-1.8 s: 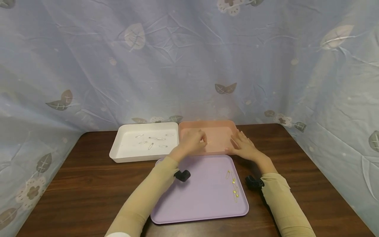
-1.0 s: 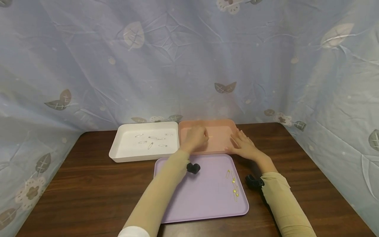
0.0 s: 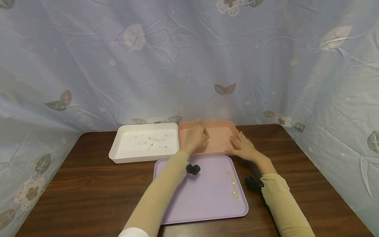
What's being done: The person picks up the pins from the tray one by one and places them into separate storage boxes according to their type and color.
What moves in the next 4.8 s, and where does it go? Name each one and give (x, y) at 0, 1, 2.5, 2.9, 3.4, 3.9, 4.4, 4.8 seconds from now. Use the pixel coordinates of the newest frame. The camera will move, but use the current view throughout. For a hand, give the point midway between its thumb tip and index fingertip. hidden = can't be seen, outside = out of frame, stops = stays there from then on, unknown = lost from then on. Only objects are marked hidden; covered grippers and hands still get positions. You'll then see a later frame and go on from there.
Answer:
gold safety pin: (227, 174) (227, 174) (228, 175) (230, 173) (231, 172) (228, 171) (224, 163) (219, 154)
left hand: (207, 136) (211, 149) (225, 178) (223, 175) (224, 175) (221, 173) (218, 165) (214, 157)

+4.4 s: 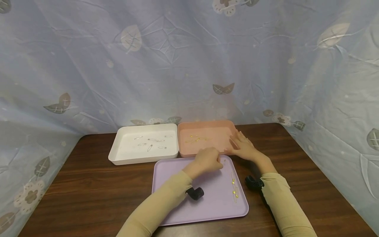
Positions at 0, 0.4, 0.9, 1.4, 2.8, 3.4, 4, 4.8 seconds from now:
gold safety pin: (223, 163) (218, 154) (211, 143) (206, 137) hidden hidden hidden (206, 134)
left hand: (218, 165) (213, 157) (207, 146) (204, 140) (204, 129) (209, 133) (219, 149) (231, 176)

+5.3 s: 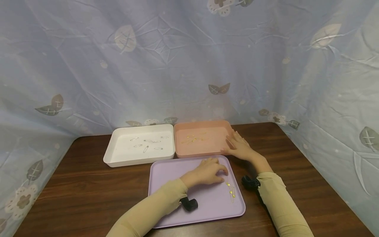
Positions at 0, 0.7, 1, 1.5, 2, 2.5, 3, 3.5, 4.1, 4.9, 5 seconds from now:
gold safety pin: (228, 182) (226, 182) (225, 179) (221, 165) (214, 149) (211, 142) (212, 139) hidden hidden (210, 142) (210, 142)
left hand: (224, 178) (220, 181) (219, 177) (216, 165) (209, 148) (208, 142) (208, 140) (209, 139) (217, 154) (230, 185) (230, 185)

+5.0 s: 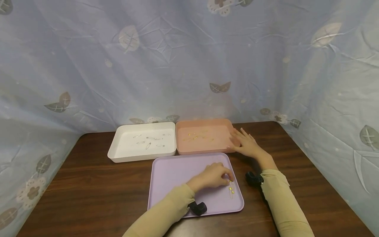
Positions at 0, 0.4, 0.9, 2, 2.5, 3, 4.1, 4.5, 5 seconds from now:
gold safety pin: (230, 184) (229, 183) (230, 182) (221, 162) (216, 146) (214, 136) hidden hidden hidden
left hand: (230, 182) (227, 182) (225, 182) (219, 160) (214, 146) (212, 136) (212, 131) (213, 130) (215, 129)

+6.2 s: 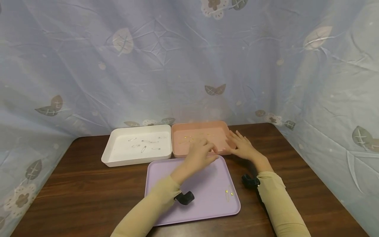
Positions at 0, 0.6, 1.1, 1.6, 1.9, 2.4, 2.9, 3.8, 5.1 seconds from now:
gold safety pin: (227, 195) (227, 195) (227, 195) (227, 196) (225, 196) (226, 194) (226, 191) (213, 165) (196, 141)
left hand: (216, 155) (224, 176) (226, 189) (225, 194) (222, 194) (220, 194) (220, 191) (210, 165) (192, 142)

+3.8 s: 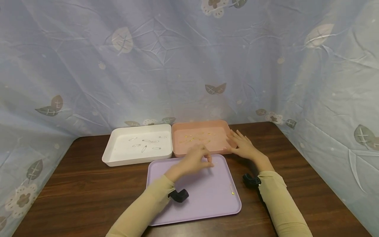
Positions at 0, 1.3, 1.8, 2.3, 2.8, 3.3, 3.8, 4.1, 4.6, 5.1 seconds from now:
gold safety pin: (213, 165) (196, 140) (196, 141) hidden hidden hidden hidden hidden hidden hidden
left hand: (211, 165) (193, 142) (193, 140) (196, 141) (205, 151) (216, 162) (226, 178) (227, 185) (228, 190) (221, 190)

